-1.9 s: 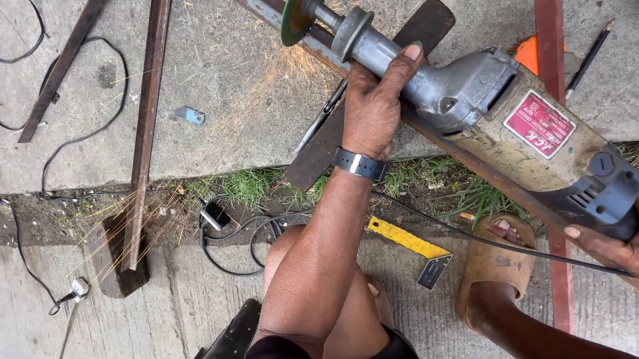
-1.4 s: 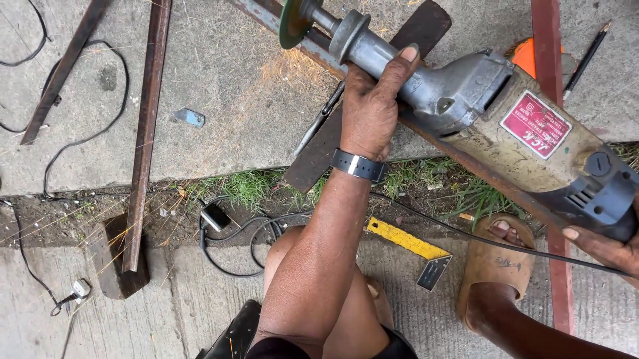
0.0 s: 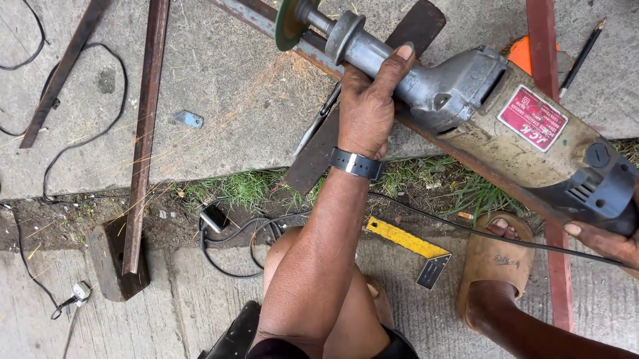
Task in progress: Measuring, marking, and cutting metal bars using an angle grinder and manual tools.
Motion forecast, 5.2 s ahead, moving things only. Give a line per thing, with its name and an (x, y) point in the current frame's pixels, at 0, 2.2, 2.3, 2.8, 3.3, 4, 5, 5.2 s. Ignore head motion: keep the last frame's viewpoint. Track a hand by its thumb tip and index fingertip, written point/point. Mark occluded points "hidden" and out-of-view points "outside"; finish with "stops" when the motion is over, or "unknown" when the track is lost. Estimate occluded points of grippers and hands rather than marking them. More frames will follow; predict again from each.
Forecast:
grinder with green cutting disc: (473, 104) (463, 126) (447, 135) (393, 164) (466, 160) (413, 242) (407, 310) (419, 295)
left hand: (401, 60)/(391, 57) (376, 93)/(369, 85) (352, 98)/(349, 99) (273, 142)/(279, 144) (273, 188)/(285, 193) (187, 211)/(197, 229) (399, 267)/(396, 261) (412, 255)/(410, 253)
right hand: (570, 231)/(585, 173) (585, 228)/(614, 142) (583, 235)/(587, 153) (553, 222)/(556, 133) (575, 288)/(564, 182) outside/(537, 307) outside outside

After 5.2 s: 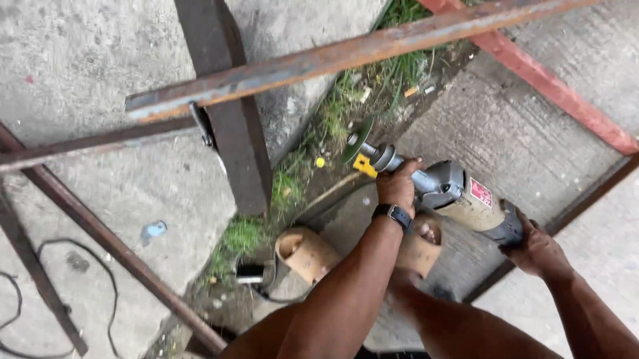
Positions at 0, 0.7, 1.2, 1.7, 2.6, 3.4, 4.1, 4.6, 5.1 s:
grinder with green cutting disc: (447, 189) (449, 171) (437, 161) (437, 156) (447, 130) (429, 183) stops
yellow try square: (367, 168) (367, 168) (367, 168) (402, 213) (304, 238) (197, 333) (159, 297) stops
left hand: (416, 163)/(413, 162) (418, 142)/(417, 146) (415, 179)/(399, 165) (369, 213)/(376, 195) (339, 200)/(338, 200) (210, 322)/(207, 317) outside outside outside
right hand: (505, 252)/(513, 206) (504, 233)/(510, 195) (499, 226)/(505, 185) (502, 223)/(507, 180) (508, 195)/(512, 154) (624, 219)/outside unknown

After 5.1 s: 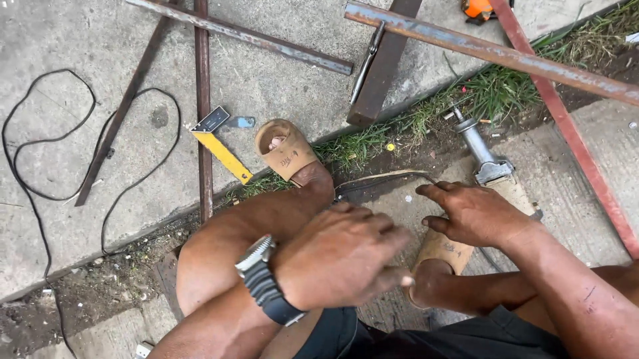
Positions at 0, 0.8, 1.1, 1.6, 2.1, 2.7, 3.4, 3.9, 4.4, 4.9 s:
metal locking pliers: (367, 63) (354, 54) (364, 50) (365, 47) (365, 48) (372, 45) (383, 202) (387, 215) (373, 213) (378, 215)
long rusty angle bar: (514, 60) (514, 60) (514, 60) (514, 60) (514, 60) (534, 60) (558, 156) (547, 166) (533, 170) (530, 170)
left hand: (403, 276)/(391, 246) (357, 75)/(341, 80) (362, 68)/(352, 76) (369, 62)/(355, 72) (374, 69)/(354, 77) (375, 78)/(366, 74) (395, 218)/(382, 218) (372, 207)/(382, 215) (364, 213)/(372, 215) (372, 224)/(382, 224)
right hand: (430, 222)/(423, 190) (416, 229)/(411, 199) (413, 228)/(407, 199) (413, 230)/(409, 203) (418, 230)/(415, 205) (420, 219)/(417, 190) (429, 234)/(429, 204) (406, 238)/(401, 233) (383, 235)/(383, 234) (381, 235)/(384, 233)

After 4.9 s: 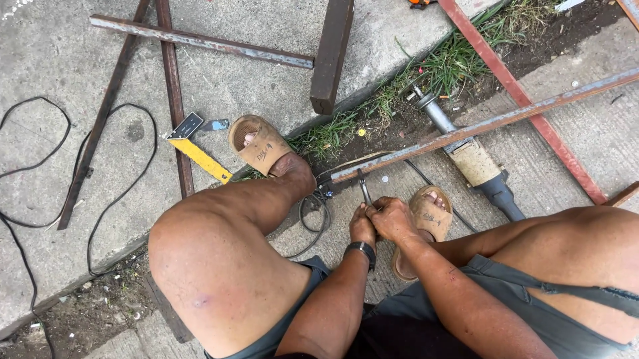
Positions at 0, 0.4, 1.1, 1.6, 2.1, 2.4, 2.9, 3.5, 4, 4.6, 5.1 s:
metal locking pliers: (365, 194) (367, 200) (366, 204) (369, 208) (373, 208) (373, 212) (372, 237) (356, 187) (127, 217) (156, 192) (156, 192)
long rusty angle bar: (494, 123) (494, 125) (487, 127) (475, 132) (474, 137) (493, 138) stops
left hand: (362, 205)/(372, 204) (379, 240)/(373, 225) (383, 248)/(380, 247) (378, 249)/(375, 248) (369, 240)/(366, 244) (361, 236)/(359, 241) (381, 226)/(368, 233) (325, 141)/(337, 155) (132, 214)/(135, 214) (142, 194)/(120, 197) (197, 44)/(180, 13)
right hand: (370, 209)/(373, 209) (369, 216)/(373, 212) (365, 220)/(375, 215) (369, 221)/(376, 219) (371, 223)/(380, 224) (374, 223)/(383, 228) (378, 247)/(386, 250) (429, 206)/(416, 193) (422, 202)/(421, 183) (415, 200)/(418, 181) (413, 201)/(418, 181)

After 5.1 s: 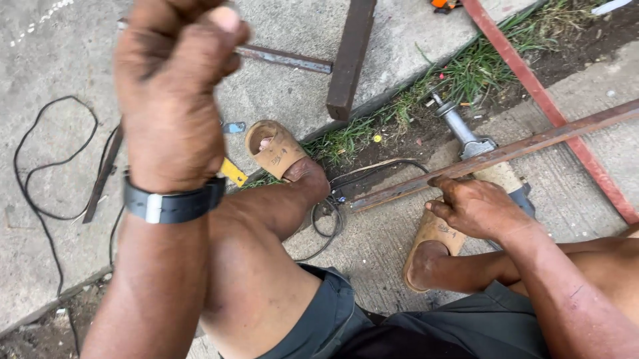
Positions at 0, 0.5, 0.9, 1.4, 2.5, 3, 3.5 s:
long rusty angle bar: (514, 150) (514, 150) (514, 150) (503, 149) (505, 144) (535, 160) (288, 25)
left hand: (225, 29)/outside (292, 64)/(282, 26) (307, 83)/(300, 45) (389, 185)/(389, 162) (415, 177)/(416, 175) (405, 210)/(406, 199) (287, 121)/(273, 80)
right hand: (432, 205)/(437, 184) (430, 209)/(429, 183) (435, 208)/(433, 182) (438, 207)/(440, 188) (556, 141)/(560, 142) (560, 152)/(552, 137) (584, 61)/(578, 21)

